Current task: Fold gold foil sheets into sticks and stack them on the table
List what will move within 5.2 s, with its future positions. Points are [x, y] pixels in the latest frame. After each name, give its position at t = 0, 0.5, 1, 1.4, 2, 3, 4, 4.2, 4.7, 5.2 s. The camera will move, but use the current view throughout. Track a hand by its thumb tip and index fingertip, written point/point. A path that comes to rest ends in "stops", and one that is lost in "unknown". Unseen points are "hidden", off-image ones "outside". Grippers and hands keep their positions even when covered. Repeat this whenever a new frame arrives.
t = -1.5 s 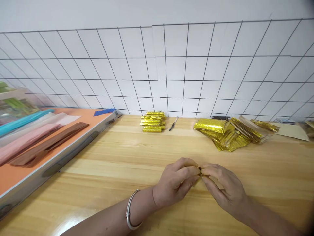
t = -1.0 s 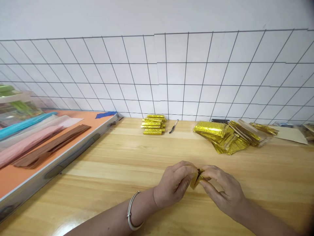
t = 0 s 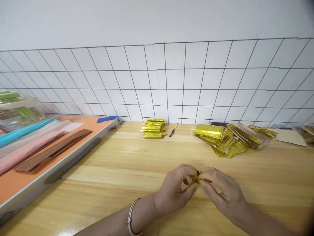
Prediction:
folded gold foil stick: [196, 178] [196, 177] [196, 176] [196, 176] [197, 175] [199, 178] [196, 170] [195, 173] [193, 175] [192, 174]
left hand: [195, 186]/[198, 176] [194, 184]/[199, 176] [193, 183]/[199, 174] [194, 185]/[199, 176] [194, 183]/[200, 174] [197, 188]/[200, 173] [189, 176]/[193, 168] [189, 174]/[194, 169] [188, 173]/[193, 171] [186, 173]/[188, 175]
right hand: [205, 183]/[199, 181] [205, 181]/[199, 179] [207, 181]/[199, 180] [206, 181]/[199, 180] [205, 180]/[201, 181] [201, 183]/[194, 172] [204, 172]/[204, 170] [201, 178]/[197, 171] [201, 177]/[197, 175] [201, 178]/[199, 179]

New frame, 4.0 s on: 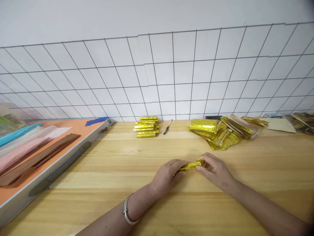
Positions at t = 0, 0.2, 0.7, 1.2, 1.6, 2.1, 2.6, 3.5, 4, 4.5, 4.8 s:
folded gold foil stick: [191, 166] [190, 168] [188, 170] [187, 169] [186, 169] [183, 170] [183, 171] [182, 172] [185, 171] [185, 169] [186, 169]
left hand: [184, 172]/[188, 164] [184, 170]/[189, 164] [183, 169]/[188, 166] [181, 169]/[183, 171] [177, 172]/[176, 172] [174, 172]/[175, 167] [177, 173]/[179, 171] [170, 170]/[170, 167] [169, 172]/[171, 170] [171, 169]/[175, 167] [173, 170]/[176, 167]
right hand: [199, 167]/[198, 164] [196, 173]/[192, 166] [197, 172]/[193, 170] [196, 173]/[194, 174] [198, 173]/[199, 175] [196, 176]/[192, 171] [196, 176]/[190, 174] [196, 175]/[192, 172] [196, 175]/[194, 170] [196, 174]/[193, 170] [198, 174]/[195, 172]

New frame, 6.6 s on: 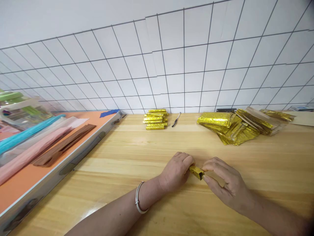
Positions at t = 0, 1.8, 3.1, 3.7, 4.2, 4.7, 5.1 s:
folded gold foil stick: [195, 171] [195, 163] [196, 152] [192, 147] [196, 151] [197, 150] [194, 153]
left hand: [187, 168]/[193, 167] [203, 167]/[198, 160] [184, 148]/[183, 152] [179, 145]/[180, 142] [181, 147]/[182, 144] [184, 152]/[181, 139] [185, 155]/[185, 148]

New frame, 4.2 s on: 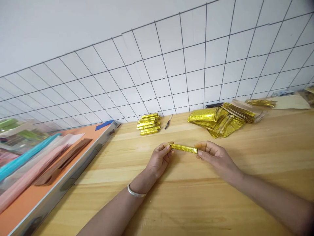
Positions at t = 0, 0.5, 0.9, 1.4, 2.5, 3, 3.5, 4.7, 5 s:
folded gold foil stick: [184, 148] [185, 146] [184, 150] [155, 132] hidden [147, 134] stops
left hand: [170, 146]/[172, 144] [173, 151]/[169, 138] [175, 153]/[175, 147] [151, 136]/[150, 131] unknown
right hand: [199, 152]/[196, 148] [198, 151]/[196, 149] [196, 152]/[196, 151] [194, 155]/[193, 152] [192, 159]/[191, 160] [197, 156]/[195, 155] [207, 125]/[204, 119] unknown

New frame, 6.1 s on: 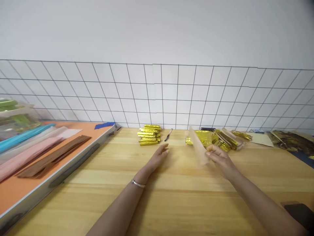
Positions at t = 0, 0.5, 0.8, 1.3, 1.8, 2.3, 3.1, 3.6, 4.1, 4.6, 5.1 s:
gold foil sheet with tan backing: [199, 146] [180, 170] [181, 169] [181, 168] [177, 170] [178, 171] [181, 171] [181, 169] [179, 168] [179, 168] [179, 162]
left hand: [169, 151]/[170, 145] [171, 153]/[170, 144] [170, 166]/[174, 158] [166, 175]/[172, 174] [166, 167]/[167, 171] [166, 165]/[167, 165] [168, 164]/[171, 163] [180, 187]/[183, 169] [181, 192]/[184, 175] [171, 196]/[177, 175] [177, 186]/[177, 171]
right hand: [207, 152]/[208, 155] [190, 160]/[191, 161] [195, 164]/[192, 158] [193, 180]/[190, 170] [190, 174]/[189, 174] [191, 175]/[193, 179] [193, 173]/[195, 174] [194, 172]/[194, 172] [187, 184]/[184, 172] [186, 207]/[182, 180] [181, 190]/[180, 171]

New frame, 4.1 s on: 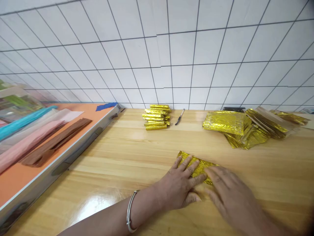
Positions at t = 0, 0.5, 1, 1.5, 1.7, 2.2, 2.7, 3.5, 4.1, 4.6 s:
gold foil sheet with tan backing: [199, 168] [198, 168] [198, 158] [198, 158] [199, 157] [198, 158] [198, 158] [197, 159] [198, 161] [200, 160]
left hand: [202, 202]/[206, 176] [187, 204]/[195, 175] [196, 190]/[195, 167] [190, 173]/[190, 172] [189, 163]/[188, 163] [187, 165]/[190, 151] [185, 165]/[184, 146] [185, 166]/[185, 145] [184, 168]/[184, 146] [184, 167]/[187, 161]
right hand: [209, 187]/[205, 170] [208, 217]/[202, 181] [201, 194]/[198, 167] [197, 179]/[195, 157] [188, 172]/[187, 153] [209, 171]/[209, 151] [213, 165]/[215, 146] [213, 164]/[211, 149] [218, 169]/[213, 159] [218, 166]/[215, 164]

